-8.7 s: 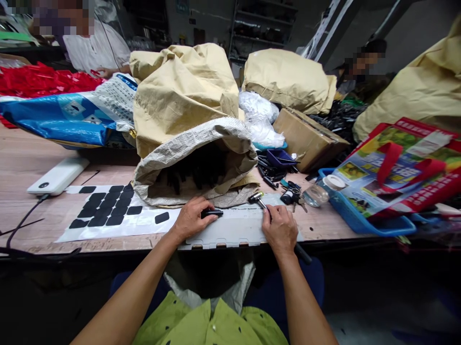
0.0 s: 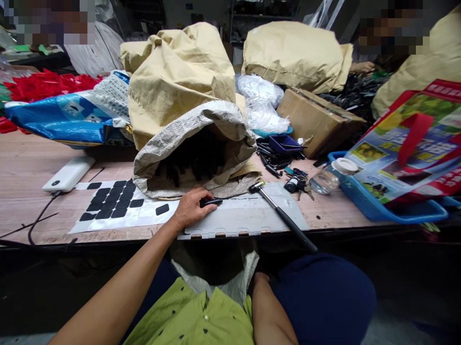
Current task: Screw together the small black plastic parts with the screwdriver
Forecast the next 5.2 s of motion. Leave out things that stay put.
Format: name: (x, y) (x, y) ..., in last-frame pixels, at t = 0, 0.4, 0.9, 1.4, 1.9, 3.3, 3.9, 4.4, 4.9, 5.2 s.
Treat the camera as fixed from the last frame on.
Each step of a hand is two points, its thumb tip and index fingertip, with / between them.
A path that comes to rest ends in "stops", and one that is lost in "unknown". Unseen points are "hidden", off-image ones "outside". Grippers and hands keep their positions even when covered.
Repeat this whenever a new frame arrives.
small mallet with yellow tip and black handle: (282, 214) (282, 214) (282, 214) (282, 214) (280, 211) (238, 231) (278, 208) stops
small black plastic part: (211, 202) (211, 202) (211, 204) (211, 204) (211, 206) (211, 206) (211, 206) (226, 232) hidden hidden
left hand: (215, 204)/(213, 201) (215, 205)/(213, 201) (213, 207)/(212, 201) (212, 207)/(212, 202) (213, 209)/(213, 203) (213, 210)/(211, 206) (212, 211)/(212, 206) (223, 236)/(227, 234) (220, 275)/(223, 261) (196, 189)/(191, 190)

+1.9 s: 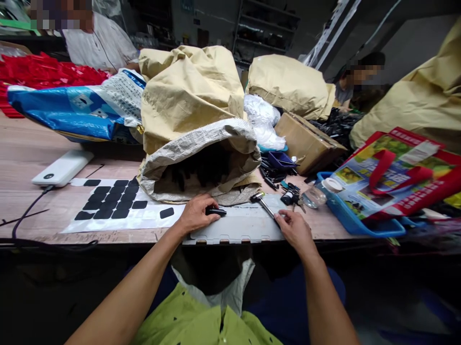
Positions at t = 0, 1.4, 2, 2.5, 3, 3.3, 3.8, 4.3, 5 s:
small mallet with yellow tip and black handle: (277, 220) (244, 237) (276, 218) (274, 218) (274, 218) (274, 218) (275, 218) (277, 220) (245, 237)
small black plastic part: (216, 212) (216, 212) (216, 212) (235, 238) hidden hidden hidden hidden hidden
small black plastic part: hidden hidden hidden hidden hidden hidden (212, 201) (221, 209) (218, 210)
left hand: (217, 214)/(218, 209) (218, 216)/(216, 211) (216, 217)/(217, 211) (234, 241)/(235, 240) (219, 281)/(221, 267) (205, 194)/(199, 195) (210, 205)/(208, 200) (221, 214)/(219, 208) (221, 214)/(223, 207)
right hand: (278, 212)/(278, 215) (241, 239)/(238, 221) (270, 212)/(269, 206) (266, 208)/(268, 205) (267, 208)/(268, 204) (266, 208)/(268, 204) (266, 209)/(268, 205) (269, 211)/(269, 209) (241, 231)/(235, 213)

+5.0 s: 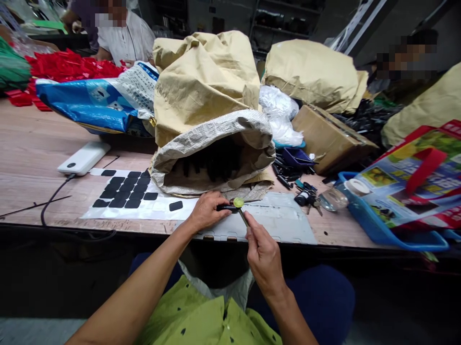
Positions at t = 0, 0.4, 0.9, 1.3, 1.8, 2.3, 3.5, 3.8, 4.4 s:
small mallet with yellow tip and black handle: (254, 238) (257, 238) (295, 223) (292, 222) (293, 221) (293, 219) (293, 222) (293, 221) (253, 235)
small black plastic part: (226, 207) (226, 207) (229, 208) (230, 207) (227, 272) hidden hidden hidden hidden
left hand: (230, 211)/(232, 205) (230, 211)/(231, 205) (231, 212)/(228, 206) (233, 210)/(230, 209) (230, 277)/(228, 275) (248, 272)/(253, 264) (233, 216)/(233, 207) (233, 214)/(232, 208) (234, 214)/(230, 210)
right hand: (250, 231)/(245, 212) (256, 230)/(251, 213) (285, 209)/(285, 205) (284, 209)/(285, 204) (284, 209)/(285, 204) (284, 209)/(285, 203) (281, 207)/(284, 202) (285, 209)/(282, 208) (248, 226)/(240, 210)

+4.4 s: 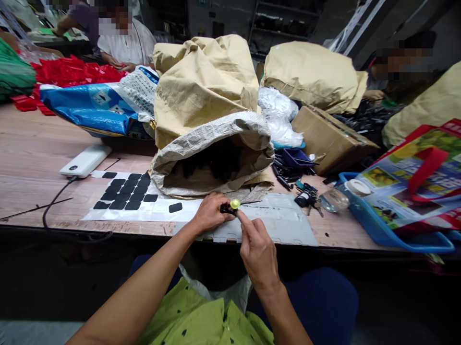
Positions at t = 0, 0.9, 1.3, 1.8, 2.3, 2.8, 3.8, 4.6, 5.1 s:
small mallet with yellow tip and black handle: (252, 237) (293, 226) (291, 224) (291, 223) (290, 222) (290, 224) (292, 225) (295, 225) (256, 235)
small black plastic part: (228, 209) (230, 209) (233, 207) (234, 287) hidden hidden hidden hidden hidden
left hand: (233, 216)/(230, 211) (232, 211)/(231, 209) (232, 202)/(226, 213) (236, 280)/(226, 286) unknown
right hand: (247, 227)/(239, 211) (281, 207)/(280, 202) (279, 208)/(281, 202) (279, 208)/(281, 202) (278, 208)/(281, 203) (278, 208)/(281, 202) (280, 207)/(282, 203) (286, 210)/(284, 204) (251, 226)/(244, 210)

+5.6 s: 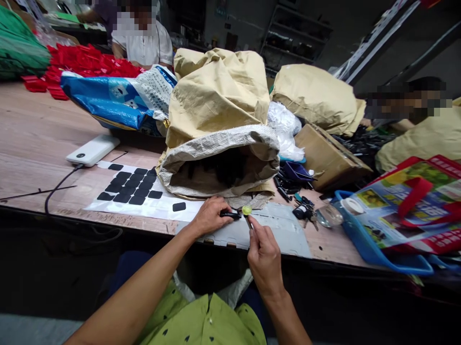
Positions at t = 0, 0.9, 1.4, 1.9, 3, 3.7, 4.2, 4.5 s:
small mallet with yellow tip and black handle: (259, 241) (290, 234) (289, 233) (290, 234) (290, 233) (290, 233) (293, 233) (260, 240)
small black plastic part: hidden hidden hidden hidden hidden (209, 192) (226, 215) (226, 214)
left hand: (231, 219)/(231, 214) (234, 215)/(231, 213) (234, 214)/(231, 213) (234, 217)/(231, 214) (229, 285)/(235, 272) (214, 195)/(212, 192) (229, 219)/(228, 212) (228, 219)/(228, 213)
right hand: (253, 232)/(249, 216) (282, 216)/(282, 211) (282, 215)/(282, 211) (282, 216)/(282, 212) (282, 216)/(283, 212) (282, 216)/(283, 212) (288, 217)/(287, 212) (258, 228)/(255, 217)

